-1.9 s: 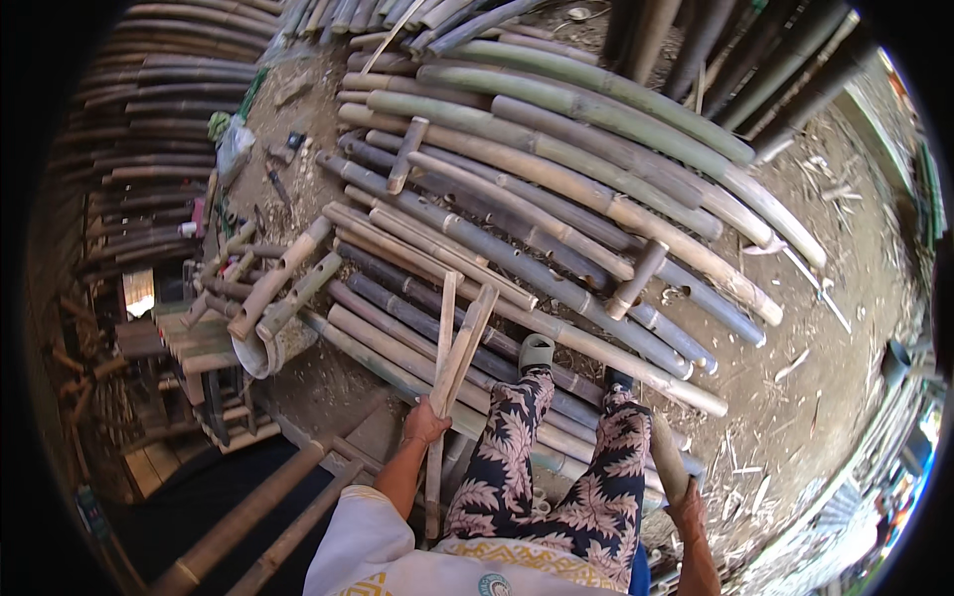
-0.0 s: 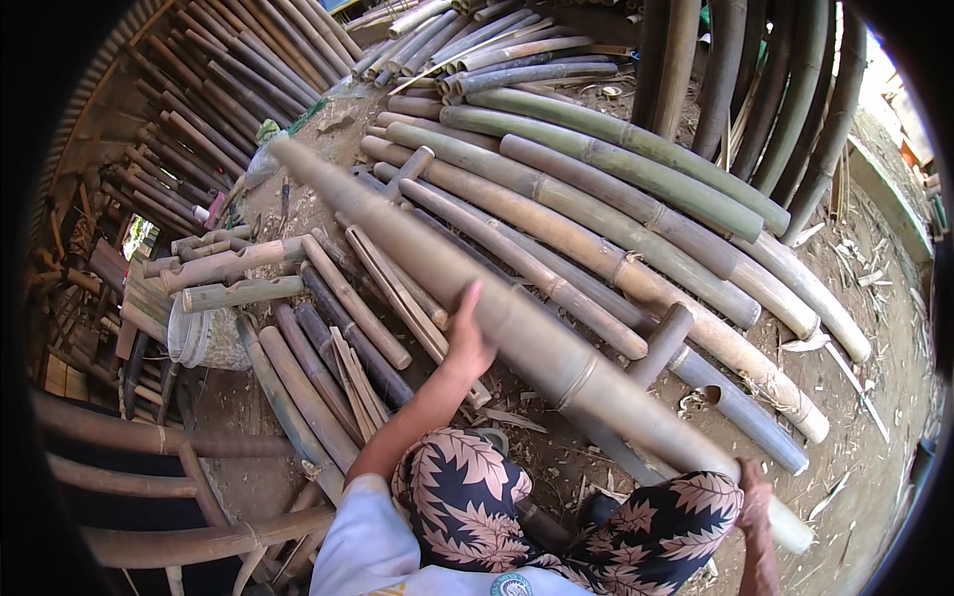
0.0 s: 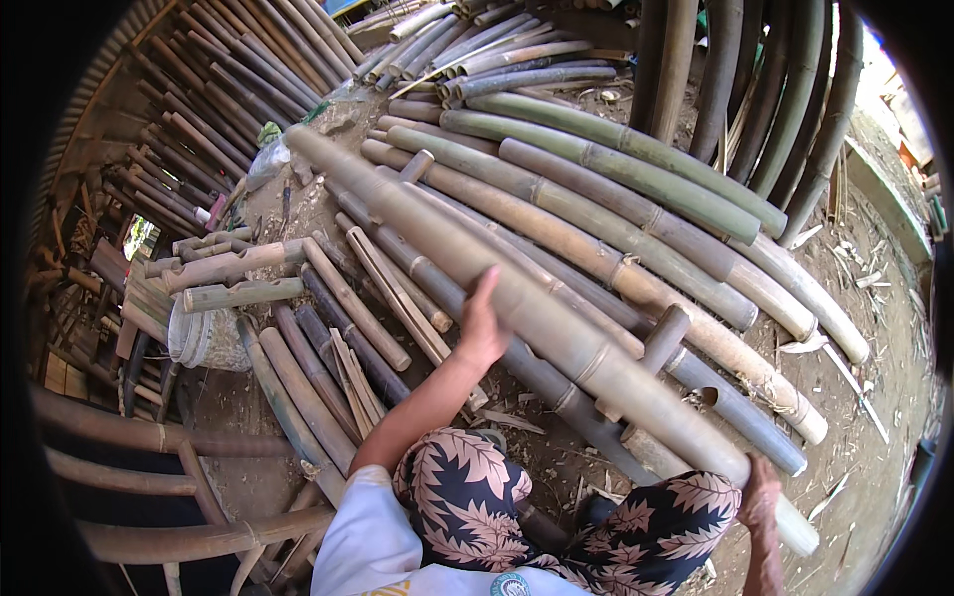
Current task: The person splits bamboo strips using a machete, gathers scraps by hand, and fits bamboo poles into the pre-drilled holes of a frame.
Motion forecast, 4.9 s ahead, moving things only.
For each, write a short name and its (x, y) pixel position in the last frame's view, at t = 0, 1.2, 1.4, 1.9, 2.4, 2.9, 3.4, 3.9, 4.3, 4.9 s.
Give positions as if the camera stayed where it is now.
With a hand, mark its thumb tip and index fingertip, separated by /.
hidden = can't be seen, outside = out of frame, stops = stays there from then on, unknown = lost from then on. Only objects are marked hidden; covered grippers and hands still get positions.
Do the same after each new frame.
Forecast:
short thick bamboo mallet: (656, 456) (656, 456) (656, 456) (656, 456) (656, 456) (656, 456) (656, 456) (699, 465) (707, 490) (709, 466)
long tan bamboo pole: (549, 325) (706, 160) stops
bamboo rail with two crosspieces: (537, 271) (537, 271) (511, 256) (570, 237) (543, 261) (574, 272) (608, 296) (607, 296) (607, 299) (593, 300)
dark bamboo pole with holes: (508, 287) (508, 287) (499, 286) (533, 311) (542, 309) (563, 343) stops
left hand: (496, 275)/(509, 273) (516, 333)/(522, 305) (535, 330)/(547, 315) (579, 365)/(594, 333) (595, 368)/(612, 332) (616, 379)/(632, 357) (614, 312)/(640, 288) (614, 309)/(639, 288) (613, 310)/(639, 291) (606, 313)/(634, 294)
right hand: (729, 486)/(748, 459) (604, 338)/(625, 307) (594, 346)/(609, 327) (692, 371)/(706, 334) (679, 379)/(688, 346) (676, 391)/(685, 358) (694, 494)/(717, 469) (674, 478)/(705, 460) (676, 507)/(710, 494) (683, 470)/(726, 468)

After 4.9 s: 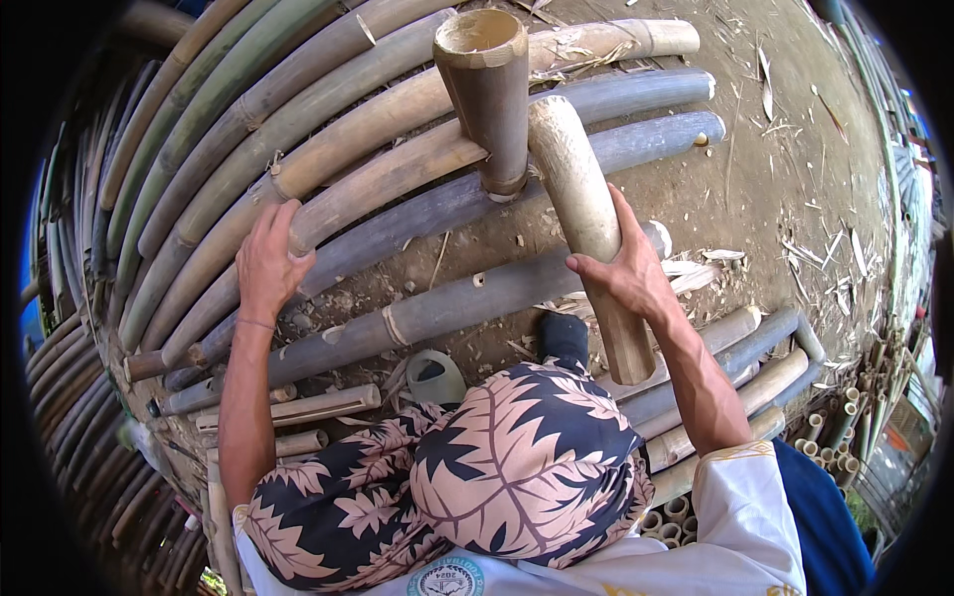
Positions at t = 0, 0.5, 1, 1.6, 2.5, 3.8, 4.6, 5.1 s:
short thick bamboo mallet: (596, 238) (589, 230) (638, 70) (641, 123) (583, 22) (850, 204) (109, 366) (130, 357)
bamboo rail with two crosspieces: (309, 228) (309, 230) (313, 225) (321, 232) (318, 237) (306, 238) (301, 243) (276, 251)
left hand: (305, 248)/(295, 201) (308, 250)/(298, 206) (308, 253)/(297, 209) (319, 256)/(302, 213) (325, 264)/(313, 220) (304, 255)/(292, 234) (344, 207)/(339, 198) (304, 207)/(300, 200)
right hand: (577, 256)/(627, 185) (574, 252)/(620, 172) (653, 145)/(649, 13) (657, 199)/(662, 56) (641, 89)/(590, 15) (843, 220)/(824, 186) (164, 308)/(113, 221) (217, 295)/(139, 233)

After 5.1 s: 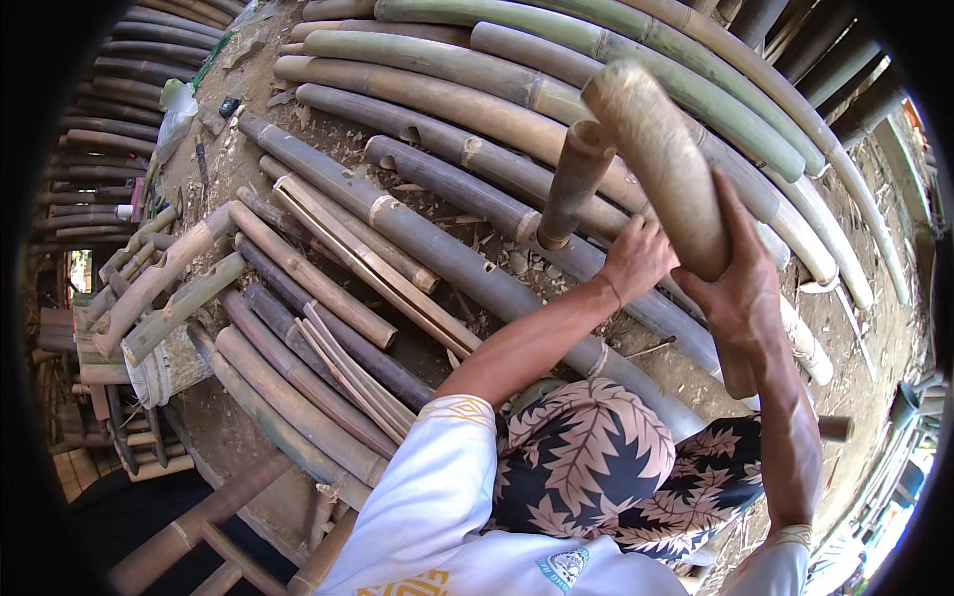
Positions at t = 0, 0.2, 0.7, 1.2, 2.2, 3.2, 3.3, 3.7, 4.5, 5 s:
short thick bamboo mallet: (693, 216) (754, 154) (668, 202) (739, 177) (878, 474) (798, 516) (754, 521) (753, 496) stops
bamboo rail with two crosspieces: (656, 256) (669, 269) (661, 259) (661, 265) (642, 283) (631, 286) (619, 299) (602, 307) (640, 281) (666, 250)
dark bamboo pole with holes: (589, 265) (589, 265) (589, 265) (589, 265) (589, 265) (651, 320) (643, 320) (606, 323) (586, 281) (590, 270)
long grey-blue bamboo pole with holes: (604, 218) (604, 218) (604, 218) (604, 218) (604, 218) (604, 218) (604, 218) (604, 218) (657, 153) (714, 148)
left hand: (679, 255)/(680, 247) (664, 260)/(662, 257) (670, 257)/(667, 255) (662, 255)/(664, 248) (664, 300)/(672, 271) (638, 299)/(649, 274) (620, 293)/(628, 276) (608, 304)/(619, 280) (631, 289)/(643, 277) (651, 257)/(663, 242)
right hand: (690, 269)/(729, 167) (702, 207)/(778, 129) (683, 259)/(703, 164) (699, 219)/(747, 133) (851, 476)/(887, 472) (774, 502)/(800, 516) (740, 507)/(758, 523) (758, 381)/(771, 360) (803, 303)/(821, 256) (849, 346)/(873, 305)

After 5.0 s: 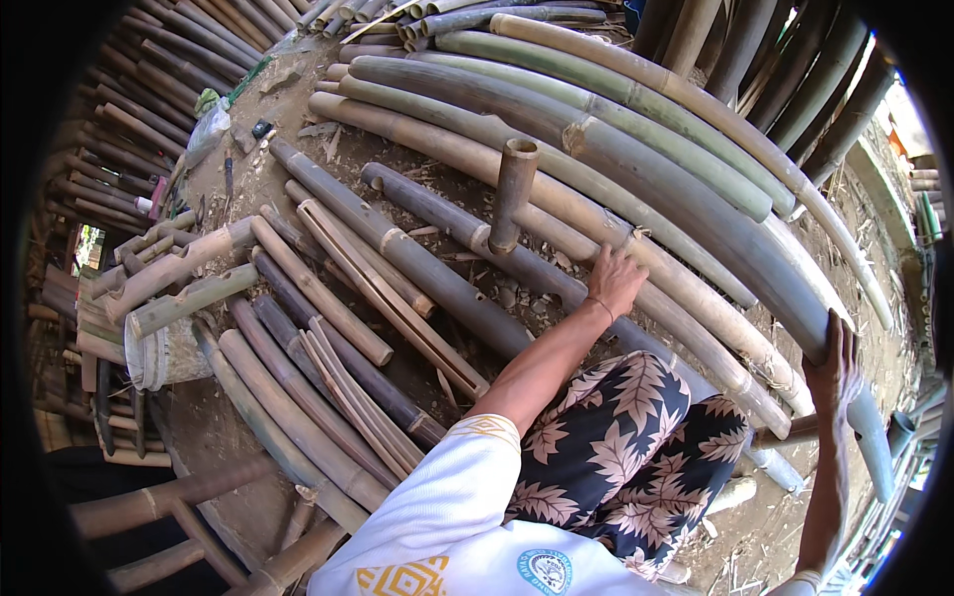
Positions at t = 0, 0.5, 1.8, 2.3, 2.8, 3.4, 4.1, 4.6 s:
short thick bamboo mallet: (727, 496) (727, 496) (727, 496) (727, 496) (727, 496) (727, 496) (792, 525) (805, 504)
bamboo rail with two crosspieces: (648, 298) (649, 298) (654, 320) stops
long grey-blue bamboo pole with holes: (678, 191) (686, 206) (671, 230) (680, 242) (674, 236) (778, 357) (800, 359) (797, 361)
left hand: (626, 292)/(636, 278) (626, 295)/(638, 276) (494, 166)/(520, 113) (564, 117)/(527, 109) (569, 154)/(528, 153) (722, 337)/(732, 280) (760, 366)/(791, 327) (759, 370)/(790, 335)
right hand: (819, 353)/(836, 307) (826, 354)/(842, 317) (805, 389)/(822, 347) (821, 395)/(838, 356) (811, 403)/(829, 362) (750, 473)/(776, 485) (778, 502)/(774, 500) (796, 474)/(798, 464)

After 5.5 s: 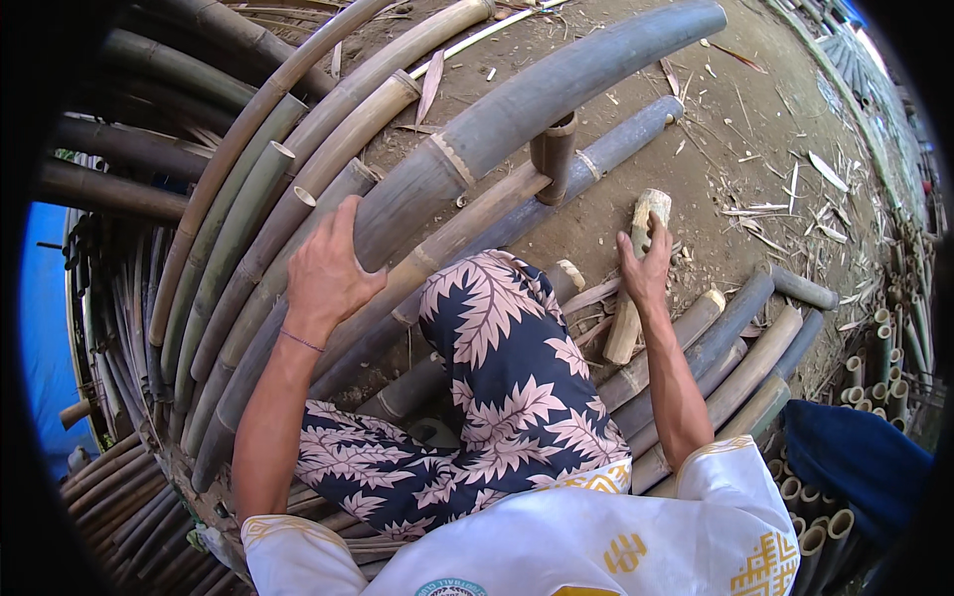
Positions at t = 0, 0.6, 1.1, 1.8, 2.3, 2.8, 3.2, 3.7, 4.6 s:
bamboo rail with two crosspieces: (405, 277) (409, 274) (424, 266) (394, 281) (387, 284) (400, 277) (400, 285) (399, 288) (416, 280)
long grey-blue bamboo pole with holes: (410, 194) (375, 193) (379, 215) (307, 295) (300, 294) (290, 300) (304, 308) (303, 306) (287, 295)
left hand: (375, 266)/(350, 200) (363, 257)/(338, 184) (380, 257)/(355, 193) (401, 233)/(377, 183) (400, 233)/(372, 177) (389, 241)/(358, 182) (397, 249)/(367, 192) (397, 244)/(366, 186) (370, 214)/(336, 149)
right hand: (625, 233)/(653, 210) (523, 146)/(554, 115) (532, 143)/(553, 117) (558, 126)/(572, 106) (556, 129)/(569, 110) (554, 130)/(568, 108) (554, 138)/(569, 115) (555, 135)/(572, 109) (563, 142)/(579, 121)

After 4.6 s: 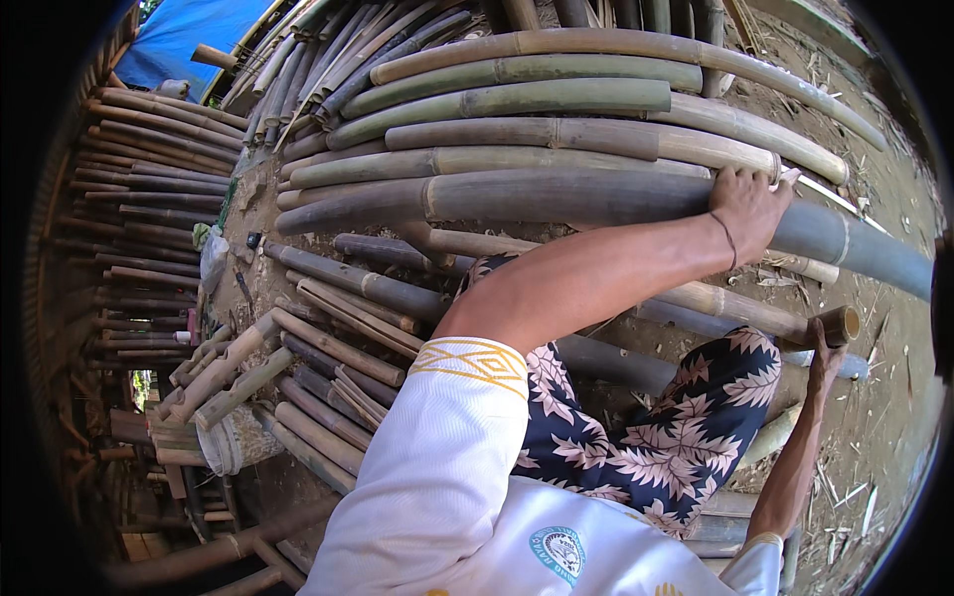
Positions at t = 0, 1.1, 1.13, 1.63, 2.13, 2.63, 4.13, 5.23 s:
short thick bamboo mallet: (771, 438) (771, 438) (775, 433) (829, 388) (814, 373) (787, 397) (779, 414) (779, 414)
bamboo rail with two crosspieces: (634, 279) (667, 280) (665, 277) (700, 266) (682, 265) (685, 267) (590, 253) (590, 252)
long grey-blue bamboo pole with holes: (626, 197) (619, 241) stops
left hand: (754, 244)/(779, 189) (763, 344)/(769, 303) (765, 343)/(770, 303) (767, 318)/(778, 288) (758, 318)/(769, 293) (760, 322)/(770, 294) (427, 189)/(405, 179) (426, 189)/(407, 177)
right hand: (820, 324)/(832, 321) (787, 385)/(817, 398) (783, 397)/(811, 417) (793, 395)/(832, 405) (776, 391)/(818, 383) (752, 407)/(793, 409) (758, 319)/(761, 296) (765, 318)/(766, 302)

